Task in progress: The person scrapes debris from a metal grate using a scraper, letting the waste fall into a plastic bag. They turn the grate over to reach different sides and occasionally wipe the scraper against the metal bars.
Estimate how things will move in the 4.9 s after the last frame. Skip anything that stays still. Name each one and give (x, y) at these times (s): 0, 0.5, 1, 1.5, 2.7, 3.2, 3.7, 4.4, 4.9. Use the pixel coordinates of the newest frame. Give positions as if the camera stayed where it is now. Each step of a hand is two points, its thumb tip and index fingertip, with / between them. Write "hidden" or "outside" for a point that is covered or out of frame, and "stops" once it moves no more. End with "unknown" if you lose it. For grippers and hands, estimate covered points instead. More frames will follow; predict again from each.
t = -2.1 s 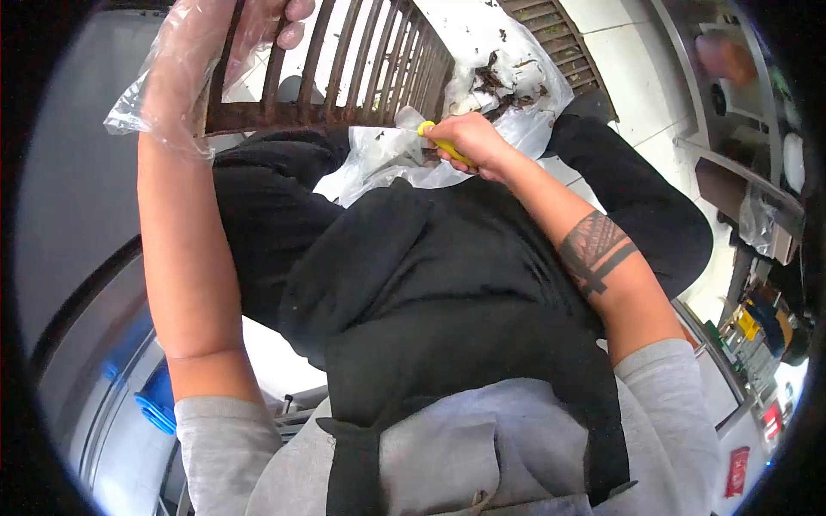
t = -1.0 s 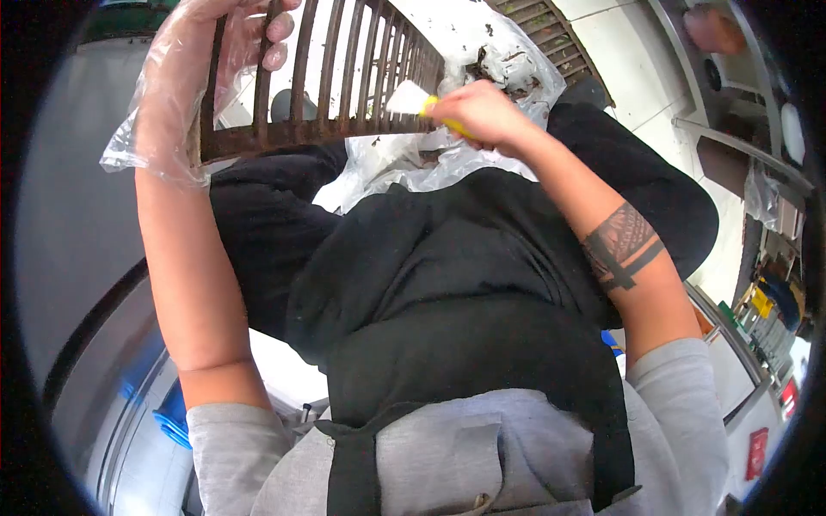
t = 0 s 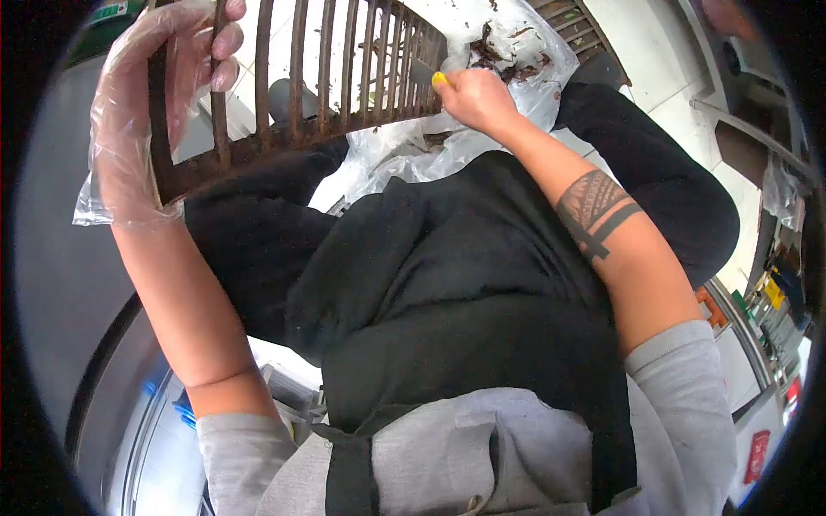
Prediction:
rusty metal drain grate: (323, 67) (302, 78) (286, 84) (284, 94) (301, 85) (344, 67) (333, 73) (369, 48) (353, 48)
yellow-handled scraper: (440, 81) (438, 52) hidden hidden hidden (436, 116) (439, 99) (438, 118) (462, 78)
left hand: (197, 6)/outside outside outside outside outside outside outside (193, 2)/outside (198, 2)/outside
right hand: (439, 94)/(452, 101) (438, 53)/(452, 55) (429, 64)/(440, 56) (447, 57)/(462, 52) (438, 87)/(444, 80) (438, 114)/(452, 133) (440, 109)/(455, 110) (437, 131)/(447, 137) (471, 92)/(479, 92)

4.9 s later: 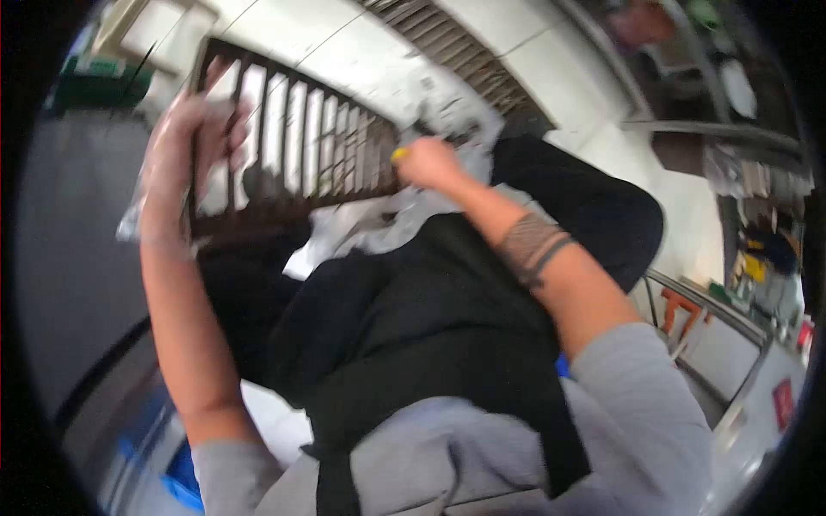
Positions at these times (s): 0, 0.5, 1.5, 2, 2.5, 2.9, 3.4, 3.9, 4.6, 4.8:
rusty metal drain grate: (310, 142) (287, 162) (304, 143) (294, 145) (298, 143) (298, 140) (284, 137) (291, 140) (294, 138) (295, 133)
yellow-handled scraper: (399, 156) (386, 193) (407, 165) (402, 175) (388, 178) (383, 163) (378, 151) (380, 125) (396, 174) (400, 169)
left hand: (215, 103)/(229, 75) (236, 109)/(246, 88) (208, 115)/(222, 84) (200, 115)/(209, 94) (201, 111)/(211, 92) (207, 108)/(215, 93) (202, 107)/(213, 94) (203, 109)/(212, 88) (208, 107)/(215, 92) (208, 104)/(215, 89)
right hand: (407, 166)/(414, 166) (387, 200)/(394, 210) (409, 165)/(412, 174) (405, 179)/(410, 190) (392, 186)/(397, 190) (386, 174)/(389, 175) (377, 152)/(385, 155) (388, 128)/(394, 127) (401, 169)/(410, 178) (404, 166)/(413, 173)

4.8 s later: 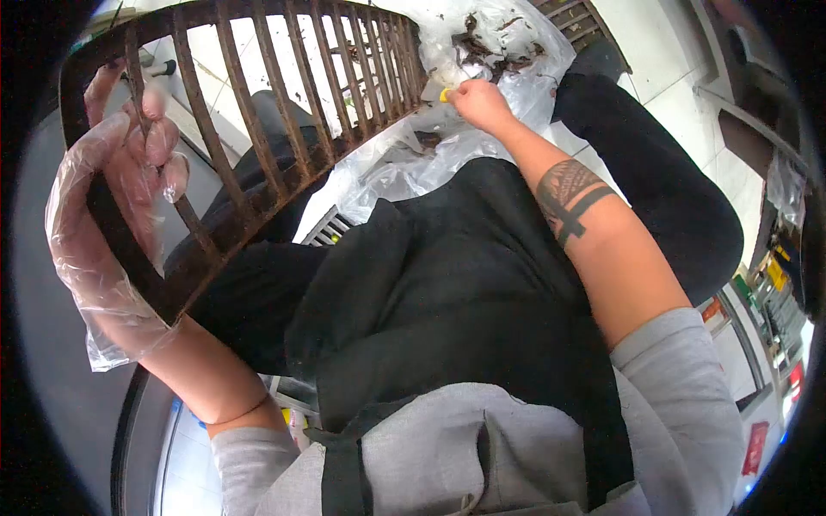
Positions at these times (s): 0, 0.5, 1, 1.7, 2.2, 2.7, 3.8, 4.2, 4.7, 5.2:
rusty metal drain grate: (277, 93) (272, 86) (274, 85) (279, 93) (279, 97) (213, 126) (214, 161) (246, 200) (241, 183) (273, 166)
yellow-handled scraper: (444, 95) (440, 98) (439, 94) (435, 87) (439, 107) (455, 107) (474, 110) (440, 98) (422, 92) (424, 112)
left hand: (106, 121)/(137, 66) (111, 119)/(130, 55) (104, 115)/(135, 62) (103, 119)/(138, 61) (102, 119)/(142, 50) (87, 124)/(125, 46) (90, 107)/(123, 99) (86, 110)/(102, 118) (90, 75)/(111, 77) unknown
right hand: (449, 92)/(460, 100) (448, 103)/(451, 108) (449, 104)/(453, 102) (445, 95)/(450, 94) (444, 111)/(453, 120) (455, 115)/(470, 119) (470, 121)/(477, 106) (441, 108)/(447, 96) (428, 104)/(436, 99) (429, 119)/(440, 121)

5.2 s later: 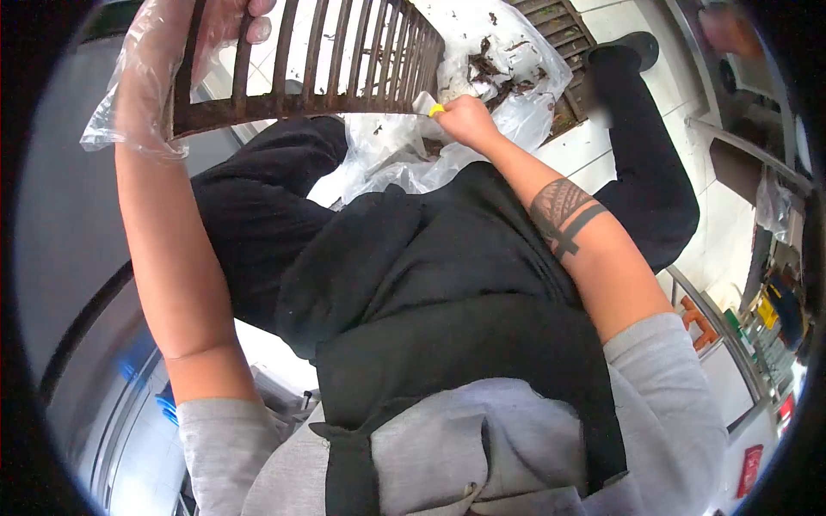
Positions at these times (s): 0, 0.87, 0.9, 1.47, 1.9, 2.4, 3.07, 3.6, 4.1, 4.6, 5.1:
rusty metal drain grate: (338, 54) (346, 61) (346, 59) (340, 60) (338, 60) (340, 59) (326, 74) (333, 64) (348, 34) (362, 22) (481, 152)
yellow-handled scraper: (436, 110) (434, 108) (434, 110) (429, 101) (435, 102) (422, 111) (395, 98) (428, 101) (503, 92) (493, 144) (585, 200)
right hand: (440, 115)/(449, 120) (438, 116)/(448, 117) (438, 116)/(448, 117) (431, 108)/(439, 108) (439, 108)/(445, 115) (425, 113)/(441, 127) (408, 115)/(421, 112) (436, 116)/(444, 122) (504, 105)/(504, 105) (496, 162)/(488, 151) (601, 236)/(607, 195)

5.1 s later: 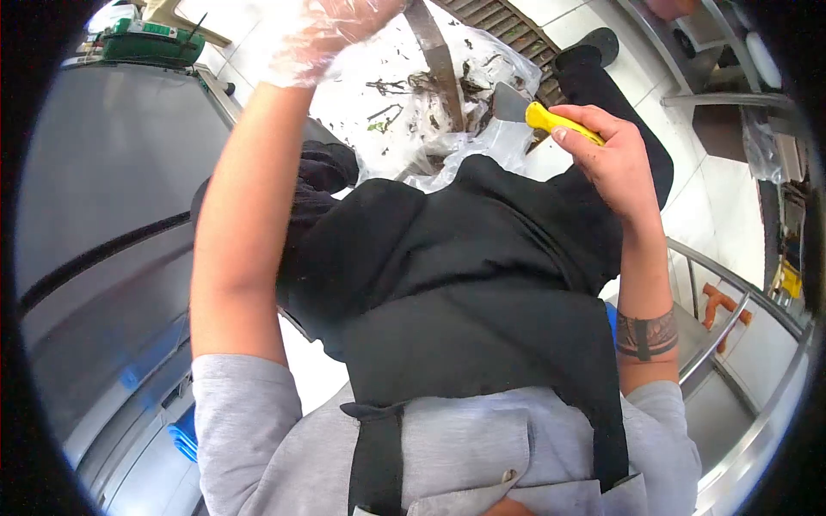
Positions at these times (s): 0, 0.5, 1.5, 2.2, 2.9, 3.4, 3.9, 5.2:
rusty metal drain grate: (436, 58) (428, 27) (440, 37) (437, 47) (440, 39) (436, 34) (418, 53) (411, 43)
yellow-handled scraper: (538, 116) (580, 92) (537, 28) (520, 35) (508, 40) (517, 75) (496, 65) (461, 109)
right hand: (559, 136)/(557, 112) (603, 104)/(592, 91) outside/(563, 12) (545, 30)/(537, 41) (528, 26)/(523, 39) (533, 70)/(528, 86) (516, 64)/(510, 69) (469, 106)/(467, 114)

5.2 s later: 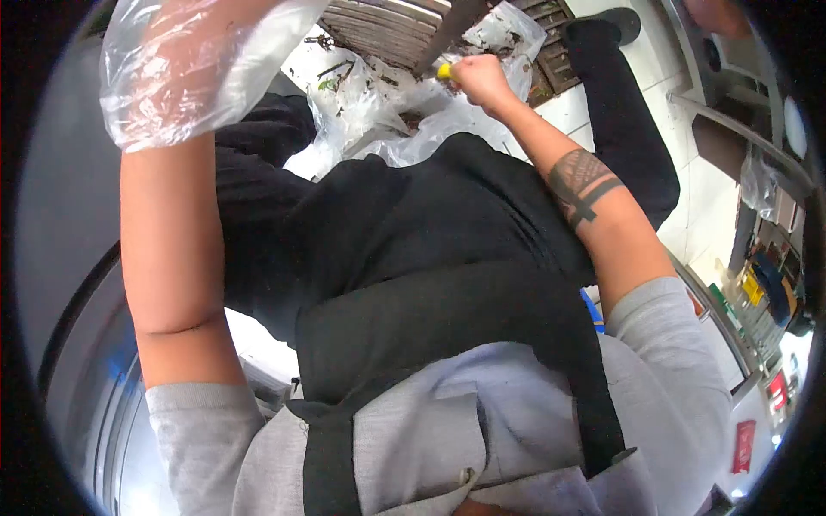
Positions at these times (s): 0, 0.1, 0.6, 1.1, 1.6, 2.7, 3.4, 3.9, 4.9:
rusty metal drain grate: (394, 28) (400, 24) outside outside outside outside outside outside (406, 3)
yellow-handled scraper: (445, 72) (454, 68) (449, 67) (447, 68) (444, 69) (433, 74) (599, 31) (483, 22) (454, 63)
right hand: (456, 70)/(452, 79) (466, 66)/(463, 75) (458, 66)/(456, 79) (457, 84)/(455, 81) (450, 72)/(450, 83) (433, 75)/(435, 77) (631, 43)/(595, 56) outside (465, 60)/(468, 69)

